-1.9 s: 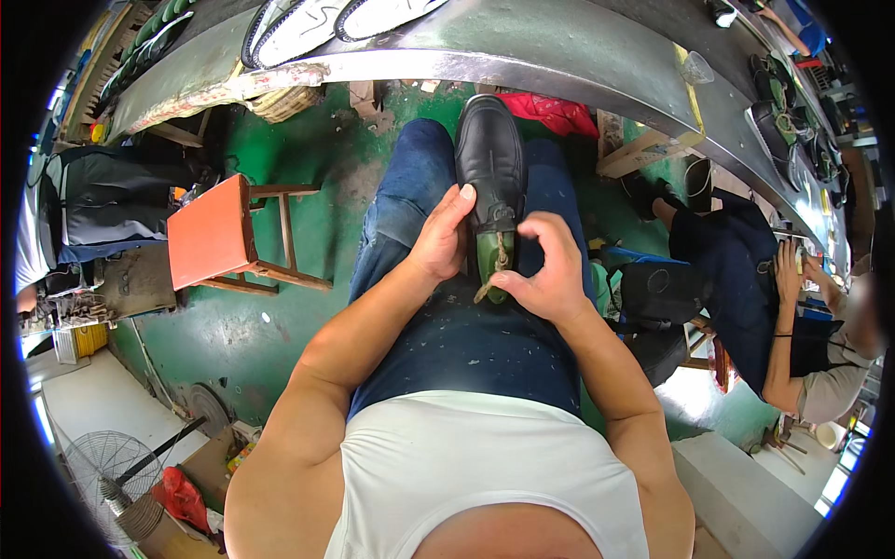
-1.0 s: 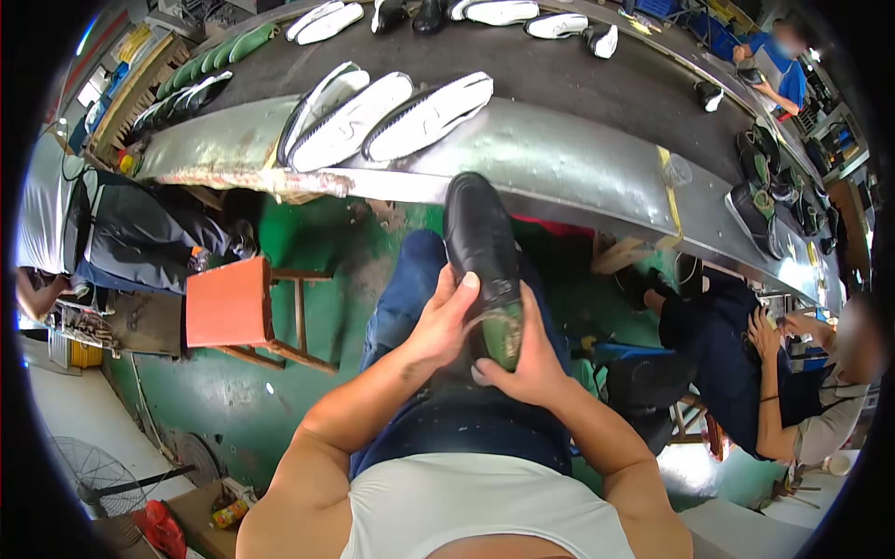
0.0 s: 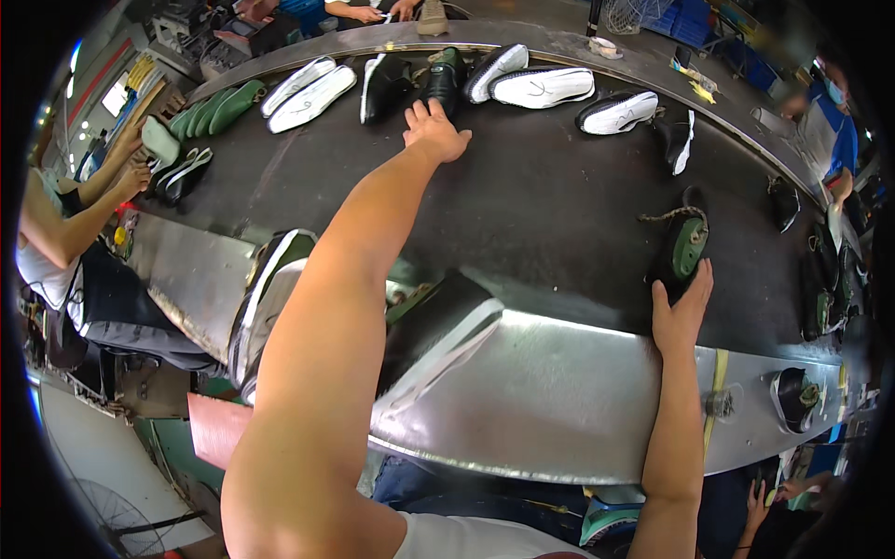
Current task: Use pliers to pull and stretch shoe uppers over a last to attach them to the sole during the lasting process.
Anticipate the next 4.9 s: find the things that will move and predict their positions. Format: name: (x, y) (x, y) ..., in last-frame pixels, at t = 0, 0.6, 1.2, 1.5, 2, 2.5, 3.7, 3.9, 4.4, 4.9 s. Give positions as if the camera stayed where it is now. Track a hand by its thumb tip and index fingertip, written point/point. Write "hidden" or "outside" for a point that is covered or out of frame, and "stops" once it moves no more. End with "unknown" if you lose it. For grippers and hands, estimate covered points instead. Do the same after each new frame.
black leather shoe on green last: (681, 247) (683, 245) (690, 244) (700, 277) stops
black shoe with white insole: (434, 349) (434, 349) (434, 349) (434, 349) (408, 339) (440, 558) (445, 554) outside outside (479, 520)
black shoe with white insole: (442, 81) (428, 88) (303, 175) (230, 273) (218, 324) stops
black shoe with white insole: (385, 87) (383, 75) (264, 157) (191, 267) (190, 301) stops
metal lasting pliers: (522, 500) (522, 500) (522, 500) (522, 500) (504, 502) (545, 490) (513, 474) (559, 502) (536, 461) (550, 435)
left hand: (461, 136)/(429, 101) (406, 101)/(373, 99) (264, 178)/(247, 186) (202, 305)/(197, 305) (479, 303)/(458, 246) (448, 538)/(440, 491) (452, 526)/(459, 499) (454, 555)/(462, 525) outside (455, 515)/(469, 493)
right hand: (663, 284)/(704, 259) (662, 289)/(705, 260) (670, 270)/(714, 253) (599, 388)/(618, 360) (510, 551)/(521, 534) outside/(513, 556) outside/(503, 548) outside outside/(478, 556) (495, 518)/(516, 502)

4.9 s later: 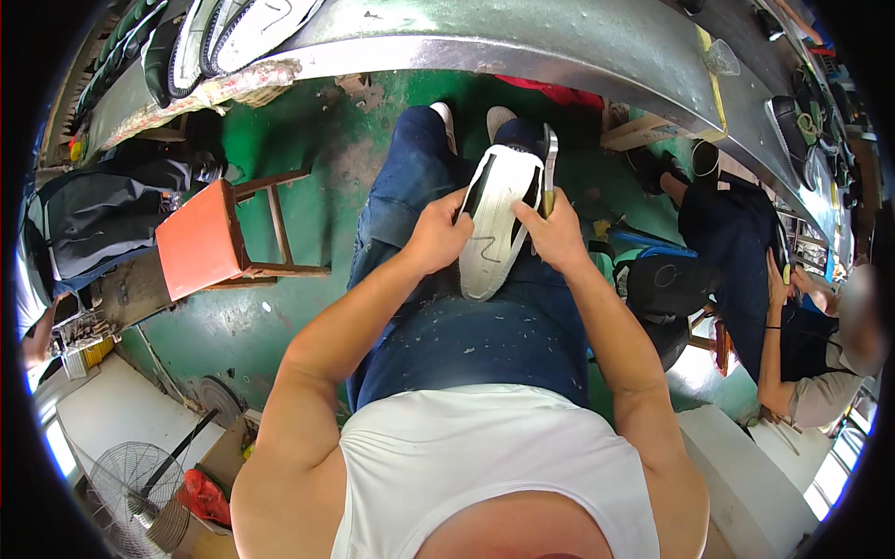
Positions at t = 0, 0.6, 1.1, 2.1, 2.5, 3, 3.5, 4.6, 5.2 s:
black shoe with white insole: (498, 217) (518, 219) (506, 212) (506, 217) (507, 187) (496, 220) (504, 224) (498, 218) (496, 221)
metal lasting pliers: (548, 175) (535, 250) (513, 250) (535, 198) (578, 243) (565, 242) (536, 234) (515, 232) (543, 240)
left hand: (468, 217)/(478, 185) (490, 266)/(488, 206) (460, 197)/(472, 196) (484, 248)/(464, 207) (470, 217)/(473, 137) (494, 215)/(500, 171) (492, 199)/(475, 212) (493, 183)/(495, 174) (511, 187)/(501, 176)
right hand: (518, 206)/(536, 195) (556, 272)/(552, 230) (529, 274)/(534, 256) (541, 226)/(541, 224) (557, 276)/(561, 257) (565, 269)/(562, 261) (546, 268)/(546, 271) (515, 260)/(520, 258) (560, 261)/(539, 263)

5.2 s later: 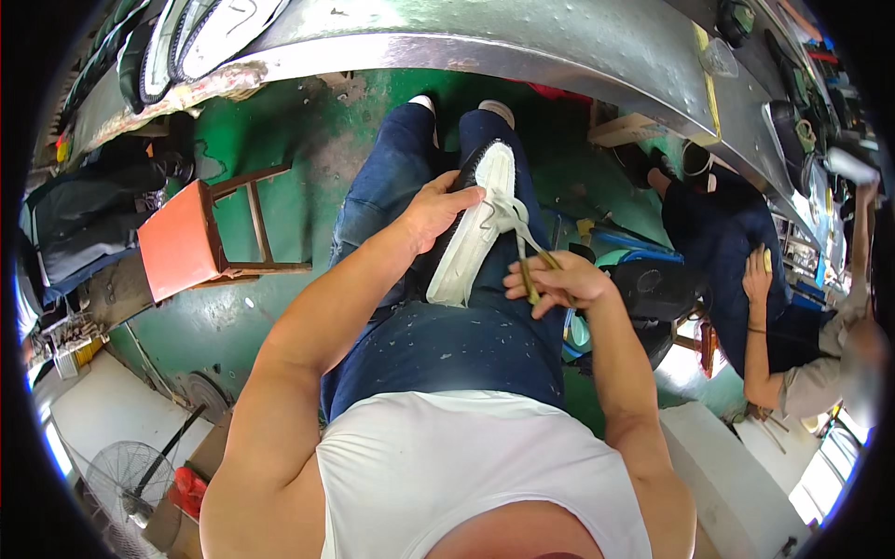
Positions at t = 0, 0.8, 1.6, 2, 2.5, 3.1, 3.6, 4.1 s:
black shoe with white insole: (473, 224) (473, 225) (485, 226) (483, 221) (485, 229) (478, 223) outside outside
metal lasting pliers: (522, 243) (491, 259) (494, 295) (496, 304) (529, 221) (505, 247) (536, 244) (544, 236)
left hand: (486, 190)/(479, 177) (493, 199)/(477, 184) (482, 237)/(458, 183) (477, 237)/(452, 184) (471, 277)/(443, 211) (463, 263)/(438, 199) outside outside
right hand: (536, 268)/(515, 268) (522, 285)/(522, 250) (524, 319)/(527, 300) (522, 328)/(526, 318) (529, 270)/(531, 276) (519, 274)/(526, 282) (544, 263)/(526, 275) (554, 253)/(529, 266)

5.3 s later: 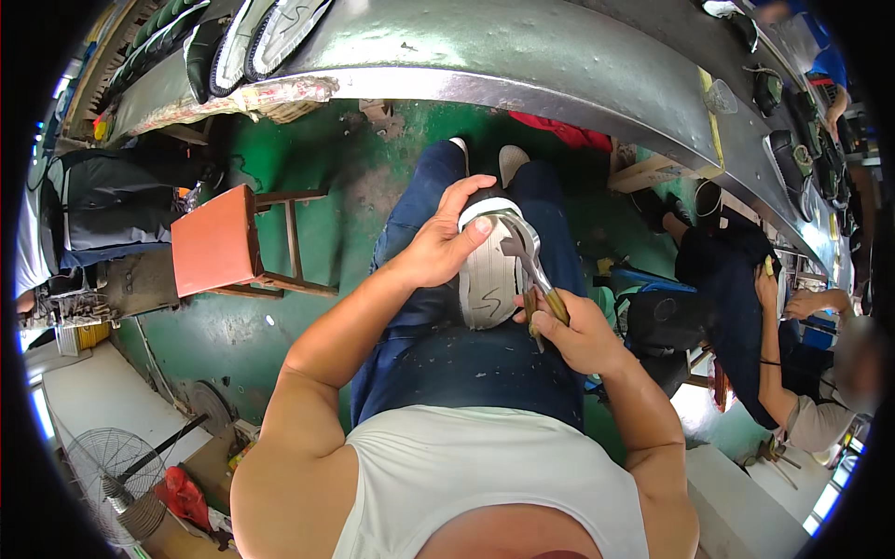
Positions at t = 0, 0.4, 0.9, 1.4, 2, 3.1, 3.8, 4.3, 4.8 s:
black shoe with white insole: (491, 260) (501, 254) (499, 254) (498, 258) (489, 257) (508, 256) (512, 101) outside outside
metal lasting pliers: (533, 273) (544, 254) (542, 258) (541, 303) (528, 298) (546, 243) (598, 126) outside outside
left hand: (486, 224)/(485, 182) (497, 216)/(500, 177) (501, 219)/(507, 183) (495, 274)/(471, 189) (486, 269)/(466, 186) (476, 269)/(490, 225) (440, 194)/(425, 111) outside outside
right hand: (535, 315)/(524, 303) (552, 286)/(534, 290) (544, 290)/(544, 283) (544, 331)/(548, 316) (536, 322)/(538, 301) (531, 275)/(540, 256) (582, 147)/(571, 136) (500, 7)/outside (499, 14)/outside

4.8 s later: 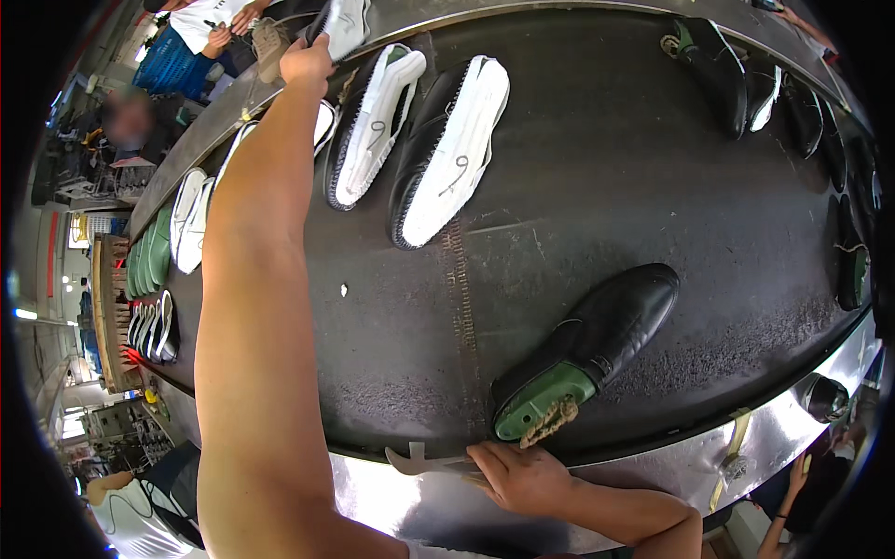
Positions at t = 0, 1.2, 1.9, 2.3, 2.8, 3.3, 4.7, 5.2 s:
black shoe with white insole: hidden outside outside outside outside outside (540, 544) (551, 537)
metal lasting pliers: (441, 465) (577, 553) outside outside outside (557, 556) (583, 543) outside
left hand: (321, 31)/(298, 42) outside outside outside/(518, 553) outside/(523, 552) (534, 546)/(535, 531) outside/(533, 535) (538, 555)/(530, 526)
right hand: (481, 483)/(474, 451) outside/(583, 551) outside outside outside outside (581, 558)/(585, 544) outside

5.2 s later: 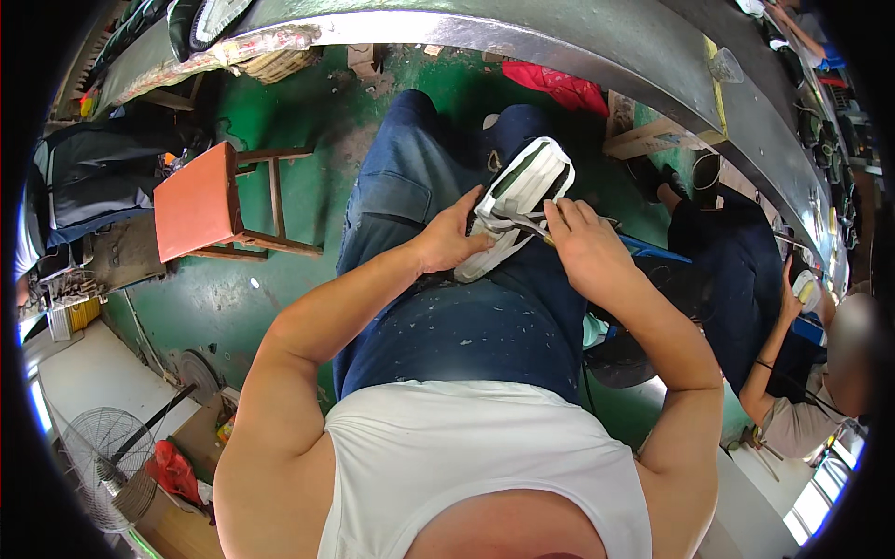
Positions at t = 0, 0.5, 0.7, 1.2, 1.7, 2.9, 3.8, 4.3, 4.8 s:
black shoe with white insole: (515, 207) (501, 199) (503, 197) (506, 196) (505, 201) (495, 206) stops
metal lasting pliers: (522, 222) (497, 234) (512, 231) (534, 201) (535, 172) (548, 229) (531, 219) (555, 181) (511, 240)
left hand: (491, 244)/(484, 190) (454, 176)/(482, 186) (462, 178)/(473, 182) (488, 200)/(499, 165) (487, 219)/(488, 184) (481, 196)/(488, 179) (515, 174)/(509, 166) (525, 193)/(514, 178) (522, 191)/(512, 180)
right hand: (562, 243)/(551, 204) (508, 267)/(515, 248) (526, 267)/(527, 240) (549, 228)/(552, 213) (545, 198)/(554, 204) (556, 265)/(555, 260) (529, 246)/(524, 247) (556, 218)/(561, 236) (536, 273)/(543, 256)

